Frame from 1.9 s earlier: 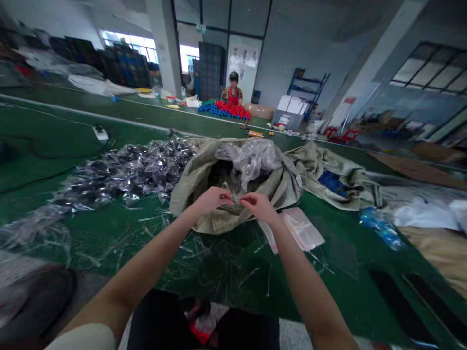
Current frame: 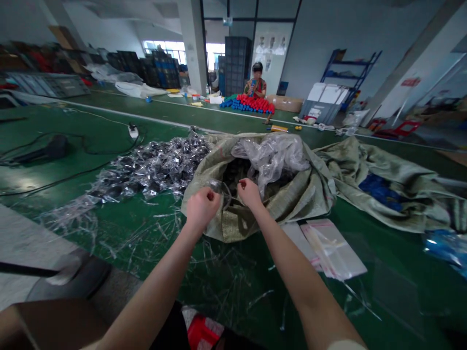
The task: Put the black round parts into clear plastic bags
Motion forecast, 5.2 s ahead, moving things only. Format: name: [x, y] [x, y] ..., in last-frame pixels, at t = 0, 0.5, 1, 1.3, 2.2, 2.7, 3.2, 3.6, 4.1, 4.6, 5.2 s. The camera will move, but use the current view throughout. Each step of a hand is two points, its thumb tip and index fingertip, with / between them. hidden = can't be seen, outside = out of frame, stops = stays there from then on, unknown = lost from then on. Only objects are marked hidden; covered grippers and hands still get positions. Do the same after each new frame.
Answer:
clear plastic bag: [222, 190] [226, 189] [244, 197] [246, 197] [244, 193] [245, 193] [245, 195] [243, 195] [233, 201] [238, 198] [239, 199]
black round part: hidden [249, 175] [255, 198] [253, 193] [245, 190] [245, 191] [244, 199] [241, 201] [232, 208] [237, 208] [237, 210]
left hand: [214, 195]/[213, 201] [224, 191]/[223, 195] [242, 192]/[240, 198] [243, 194]/[242, 201] [234, 190]/[238, 197] [235, 190]/[236, 201] [237, 192]/[238, 201] [234, 191]/[236, 200] [224, 196]/[229, 202] [234, 206]/[234, 206] [232, 196]/[229, 198]
right hand: [239, 186]/[238, 185] [253, 176]/[249, 173] [253, 203]/[252, 193] [249, 199]/[252, 188] [254, 193]/[245, 186] [255, 185]/[252, 186] [253, 181]/[252, 185] [248, 181]/[247, 184] [243, 192]/[241, 195] [245, 193]/[244, 194] [250, 199]/[249, 197]

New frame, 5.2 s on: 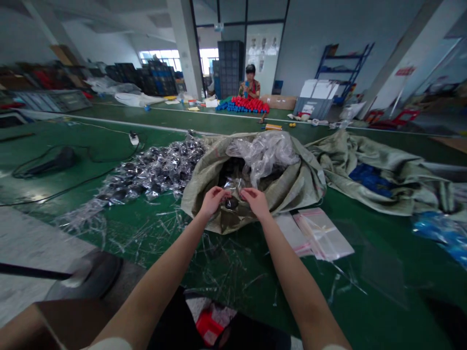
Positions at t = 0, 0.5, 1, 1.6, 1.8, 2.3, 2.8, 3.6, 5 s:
clear plastic bag: [232, 193] [234, 195] [237, 202] [237, 203] [236, 204] [236, 203] [234, 199] [232, 199] [237, 203]
left hand: [226, 191]/[223, 193] [226, 195]/[224, 197] [242, 194]/[245, 191] [242, 192]/[241, 193] [239, 192]/[242, 192] [242, 193]/[240, 195] [225, 174]/[226, 176] [229, 195]/[227, 197] [232, 201]/[227, 206]
right hand: [242, 192]/[242, 192] [245, 191]/[243, 191] [241, 195]/[236, 193] [241, 195]/[237, 194] [241, 194]/[237, 193] [242, 195]/[237, 193] [244, 192]/[241, 192] [241, 196]/[242, 191] [251, 198]/[246, 193]

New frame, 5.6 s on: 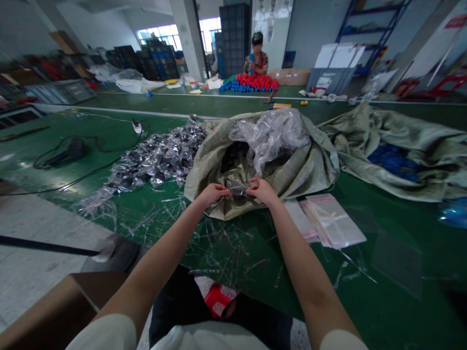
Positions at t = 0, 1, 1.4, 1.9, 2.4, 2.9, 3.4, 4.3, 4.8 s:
clear plastic bag: [238, 190] [237, 190] [211, 161] [210, 127] stops
black round part: [238, 193] [236, 192] [212, 161] [210, 128] stops
clear plastic bag: hidden hidden hidden hidden [291, 222] [291, 218] [279, 206] [235, 184] [245, 184]
left hand: [232, 191]/[230, 195] [234, 193]/[230, 194] [206, 156]/[201, 162] [229, 168]/[228, 166] [241, 170]/[239, 167] [242, 192]/[248, 186] [248, 187]/[253, 185] [230, 176]/[228, 186] [249, 187]/[242, 182]
right hand: [246, 193]/[249, 183] [243, 195]/[246, 190] [241, 187]/[244, 185] [269, 181]/[271, 181] [284, 221]/[291, 216] [287, 227]/[287, 230] [289, 205]/[293, 207] [244, 193]/[238, 187] [250, 179]/[244, 180]

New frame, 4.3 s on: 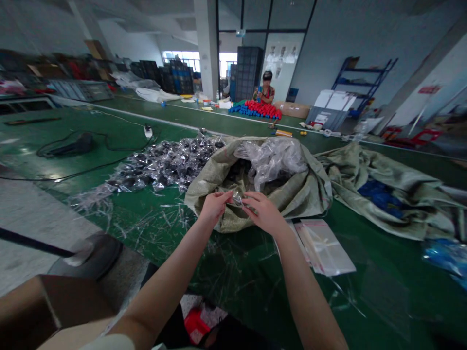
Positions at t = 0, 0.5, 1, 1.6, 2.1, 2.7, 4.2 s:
clear plastic bag: [237, 198] [247, 199] [248, 204] [242, 201] [220, 192] [213, 188] [237, 196]
left hand: [234, 190]/[230, 199] [250, 203]/[244, 197] [238, 199]/[238, 201] [236, 197]/[234, 202] [216, 195]/[215, 199] [210, 191]/[209, 194] [233, 191]/[234, 196]
right hand: [245, 208]/[240, 202] [252, 196]/[246, 195] [260, 198]/[257, 204] [251, 201]/[249, 206] [246, 197]/[242, 203] [246, 196]/[245, 189] [236, 198]/[238, 191]

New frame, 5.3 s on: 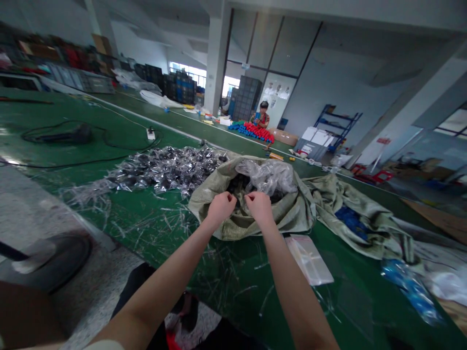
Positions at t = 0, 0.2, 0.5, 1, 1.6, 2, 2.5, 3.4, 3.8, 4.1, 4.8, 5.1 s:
clear plastic bag: [240, 203] [240, 204] [239, 206] [239, 223] [236, 223] [234, 209] [237, 203] [235, 210] [234, 207] [235, 206] [232, 211] [236, 213]
black round part: hidden hidden hidden [239, 226] [236, 227] [233, 212] [235, 209] [235, 213] [234, 212] [235, 211] [233, 216] [237, 218]
left hand: [233, 196]/[232, 203] [234, 196]/[234, 203] [232, 200]/[232, 206] [237, 224]/[235, 232] [234, 223]/[236, 224] [230, 205]/[230, 207] [231, 201]/[231, 203] [228, 207]/[228, 212] [227, 204]/[226, 208] [229, 203]/[227, 210] [226, 209]/[221, 214] [235, 210]/[236, 204]
right hand: [246, 196]/[245, 199] [243, 198]/[241, 202] [244, 199]/[242, 203] [243, 215]/[242, 218] [243, 216]/[241, 219] [255, 205]/[252, 204] [242, 205]/[241, 206] [243, 207]/[243, 210] [242, 207]/[241, 208] [246, 204]/[246, 207] [242, 206]/[240, 208] [239, 208]/[236, 206]

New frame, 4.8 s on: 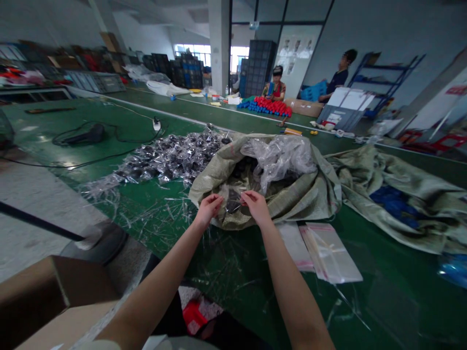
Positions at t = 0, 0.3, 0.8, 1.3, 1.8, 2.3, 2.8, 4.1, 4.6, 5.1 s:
clear plastic bag: [231, 199] [234, 202] [235, 207] [239, 210] [239, 209] [238, 209] [238, 206] [240, 192] stops
black round part: [232, 205] [236, 208] [235, 211] [240, 215] [241, 216] [239, 214] [240, 211] [240, 195] stops
left hand: [223, 197]/[220, 202] [232, 198]/[234, 192] [234, 199]/[238, 195] [233, 200]/[239, 198] [222, 189]/[224, 191] [238, 199]/[240, 195] [215, 181]/[216, 184] [230, 189]/[231, 193] [232, 191]/[232, 191] [229, 188]/[230, 188]
right hand: [241, 194]/[241, 196] [238, 196]/[235, 193] [239, 198]/[233, 197] [242, 200]/[238, 203] [243, 202]/[240, 204] [243, 200]/[238, 201] [245, 197]/[242, 198] [252, 187]/[255, 184] [250, 189]/[251, 188] [250, 192]/[250, 190]

